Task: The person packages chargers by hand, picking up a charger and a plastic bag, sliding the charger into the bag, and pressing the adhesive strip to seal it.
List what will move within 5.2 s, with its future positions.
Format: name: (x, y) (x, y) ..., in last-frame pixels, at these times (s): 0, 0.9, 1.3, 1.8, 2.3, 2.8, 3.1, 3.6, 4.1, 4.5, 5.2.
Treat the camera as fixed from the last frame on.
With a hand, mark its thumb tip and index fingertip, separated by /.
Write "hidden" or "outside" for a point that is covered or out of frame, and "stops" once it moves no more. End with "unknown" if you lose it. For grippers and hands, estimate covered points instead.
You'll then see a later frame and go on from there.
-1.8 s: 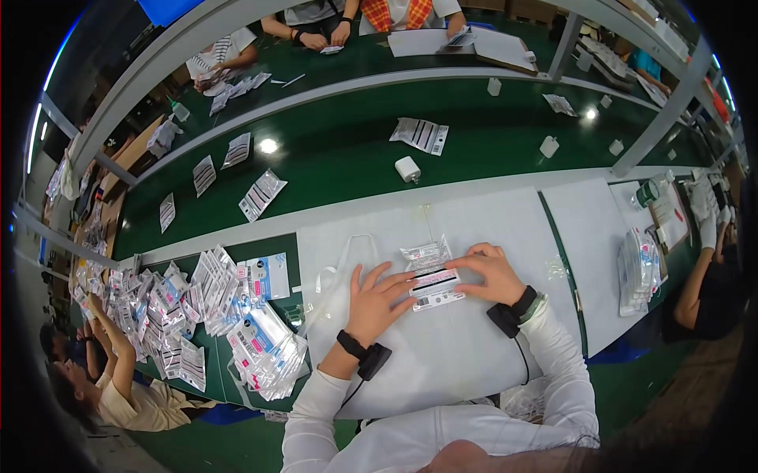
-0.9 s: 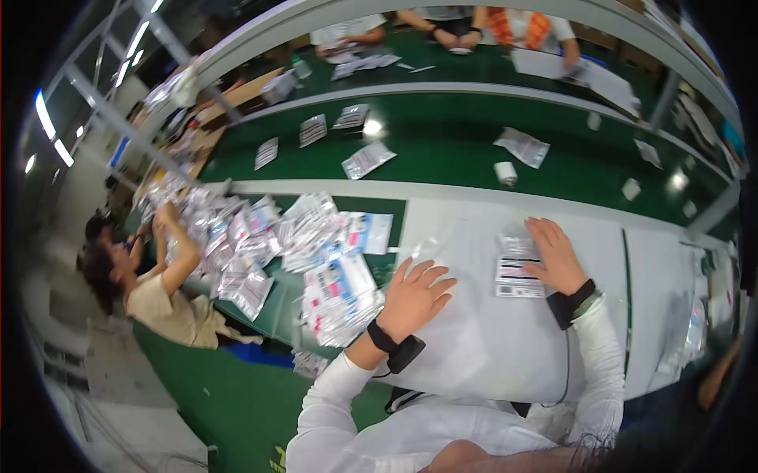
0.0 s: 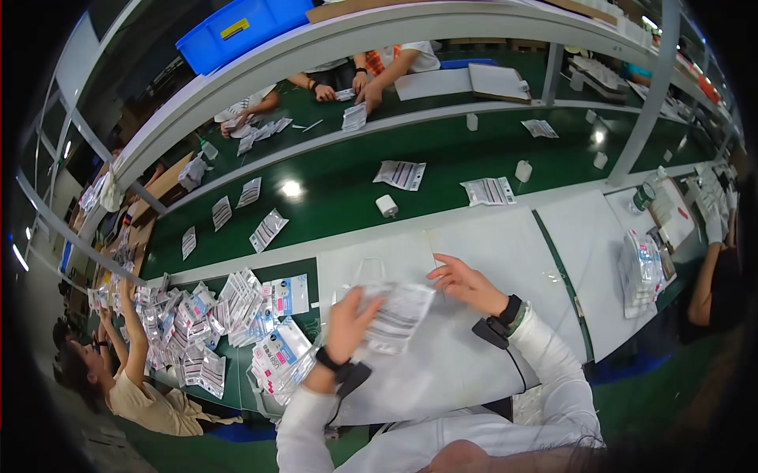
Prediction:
printed plastic bag: (398, 315) (437, 295) (439, 298) (436, 292) (447, 296) (435, 290) (437, 286) (440, 279) (433, 282) (432, 281) (441, 283)
white USB charger: (386, 206) (386, 206) (386, 206) (386, 206) (331, 219) (459, 336) (463, 327) (456, 312) (453, 291) hidden hidden
left hand: (378, 299)/(367, 301) (441, 331)/(447, 324) (426, 329)/(437, 316) (442, 312)/(447, 302) (445, 314)/(453, 302) (431, 307)/(435, 302) (431, 301)/(437, 291) (433, 296)/(443, 285) (430, 290)/(437, 281) (421, 284)/(428, 276) (426, 270)/(426, 263)
right hand: (446, 290)/(439, 257) (449, 301)/(429, 283) (462, 335)/(431, 281) (403, 241)/(401, 222) (360, 230)/(354, 201) (449, 331)/(445, 307) (442, 323)/(448, 296) (441, 314)/(447, 283) (443, 293)/(450, 275) (440, 283)/(442, 269) (438, 292)/(432, 270)

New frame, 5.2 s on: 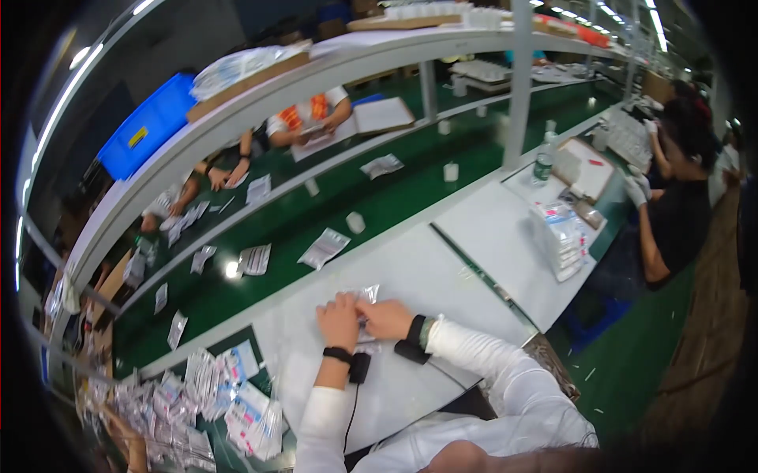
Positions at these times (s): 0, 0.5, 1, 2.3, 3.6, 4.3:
printed plastic bag: (365, 315) (385, 325) (396, 327) stops
left hand: (353, 308)/(350, 302) (370, 341)/(371, 323) (369, 359)/(371, 337) (371, 347)/(376, 334) (358, 352)/(368, 329) (369, 345)/(368, 330)
right hand: (368, 323)/(357, 305) (401, 330)/(388, 316) (408, 333)/(396, 321) (388, 355)/(391, 349) (419, 324)/(396, 315) (409, 324)/(398, 315)

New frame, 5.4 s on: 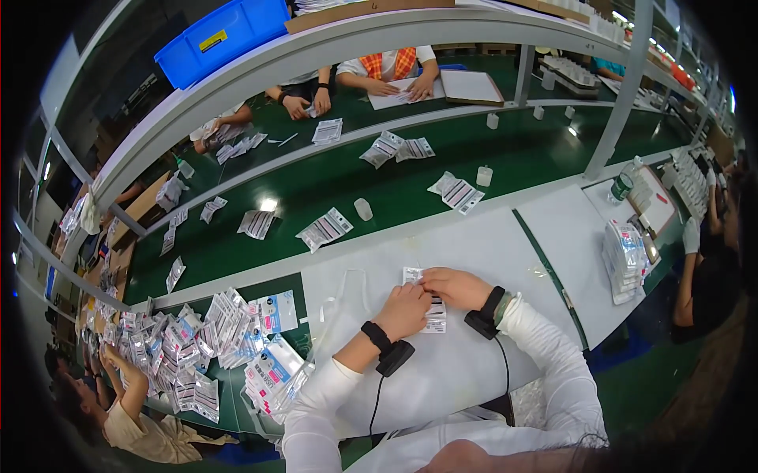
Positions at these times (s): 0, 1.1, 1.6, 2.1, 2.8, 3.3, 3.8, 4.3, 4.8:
printed plastic bag: (426, 300) (426, 299) (426, 305) (415, 291) (409, 288) (410, 291) (419, 292) (419, 296) (424, 297)
white USB charger: (362, 209) (362, 209) (345, 218) (429, 323) (421, 310) (424, 298) hidden hidden hidden
left hand: (421, 318)/(425, 303) (417, 311)/(423, 299) (420, 313)/(432, 301) (413, 308)/(418, 296) (412, 297)/(417, 292) (418, 304)/(422, 291) (419, 303)/(426, 291) (404, 292)/(407, 283) (391, 322)/(407, 306)
right hand: (436, 294)/(421, 284) (406, 278)/(391, 249) (344, 223)/(342, 207) (436, 332)/(424, 320) (427, 322)/(423, 300) (422, 306)/(430, 284) (436, 304)/(432, 288) (432, 310)/(428, 295) (450, 314)/(437, 301)

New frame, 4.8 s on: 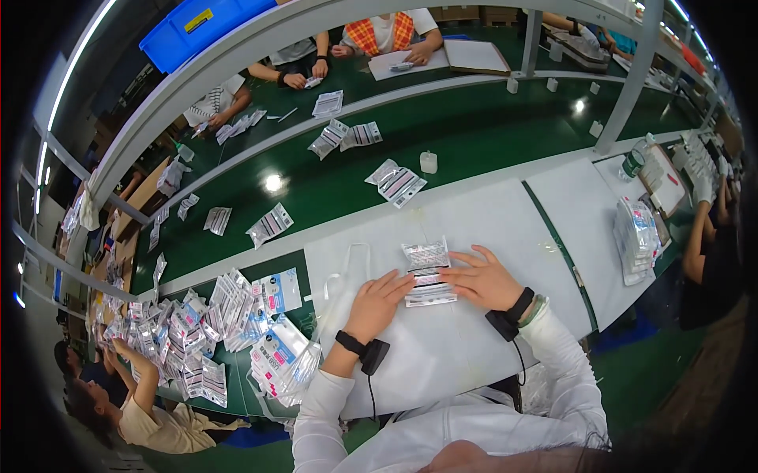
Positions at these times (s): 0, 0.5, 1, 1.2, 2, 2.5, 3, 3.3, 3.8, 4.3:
printed plastic bag: (429, 273) (425, 270) (427, 271) (425, 271) (426, 268) (425, 271) (426, 269) (425, 270) (423, 266) (402, 279)
left hand: (395, 299)/(411, 282) (392, 301)/(412, 285) (392, 302)/(413, 289) (394, 302)/(417, 292) (395, 303)/(415, 295) (394, 303)/(417, 286) (394, 302)/(417, 283) (398, 306)/(416, 285) (410, 295)/(413, 281) (358, 314)/(360, 298)
right hand: (456, 291)/(442, 277) (460, 289)/(446, 278) (464, 279)/(454, 274) (449, 282)/(448, 276) (419, 308)/(420, 301) (574, 309)/(577, 304) (481, 278)/(452, 270) (472, 284)/(451, 271) (459, 283)/(445, 274) (444, 260)/(427, 237)

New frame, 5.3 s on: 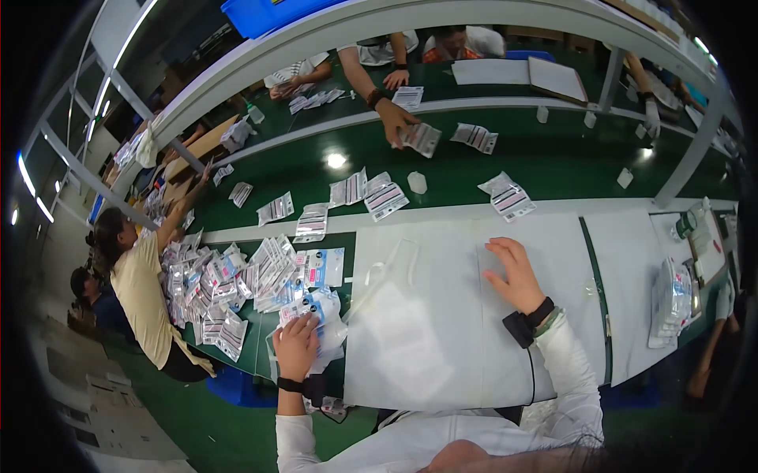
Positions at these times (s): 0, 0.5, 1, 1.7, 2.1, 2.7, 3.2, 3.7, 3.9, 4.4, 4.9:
printed plastic bag: (310, 322) (468, 286) (476, 288) (476, 289) (480, 287) (493, 273) (506, 278) (494, 267) (489, 260) (485, 258) (492, 263)
white USB charger: (624, 179) (624, 179) (624, 179) (624, 179) (624, 179) (624, 179) (606, 174) (517, 223) (445, 304) (437, 306) hidden
left hand: (314, 333)/(310, 319) (444, 291)/(443, 280) (473, 303)/(478, 287) (462, 306)/(477, 294) (474, 297)/(487, 284) (480, 287)/(502, 269) (489, 291)/(513, 270) (489, 280)/(500, 259) (487, 276)/(496, 257) (496, 272)/(500, 264) (496, 272)/(502, 261)
right hand: (489, 273)/(489, 246) (478, 281)/(480, 248) (488, 275)/(474, 256) (487, 325)/(466, 265) (484, 322)/(470, 259) (548, 215)/(547, 204) (598, 187)/(596, 168) (543, 238)/(543, 208) (511, 295)/(505, 269) (501, 298)/(505, 274) (510, 266)/(515, 252)

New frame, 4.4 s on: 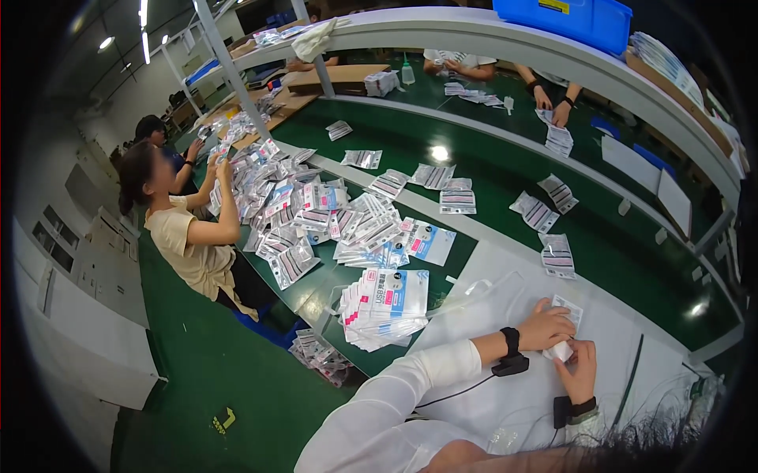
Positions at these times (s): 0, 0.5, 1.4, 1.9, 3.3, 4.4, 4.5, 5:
left hand: (563, 341)/(568, 336) (563, 341)/(573, 335) (555, 321)/(560, 314) (527, 334)/(543, 324) (524, 335)/(537, 329) (526, 337)/(538, 331) (525, 336)/(538, 330) (513, 327)/(536, 326)
right hand: (555, 365)/(571, 347) (572, 342)/(584, 333) (556, 347)/(561, 335) (556, 357)/(564, 339) (526, 348)/(533, 345) outside outside (618, 421)/(622, 409)

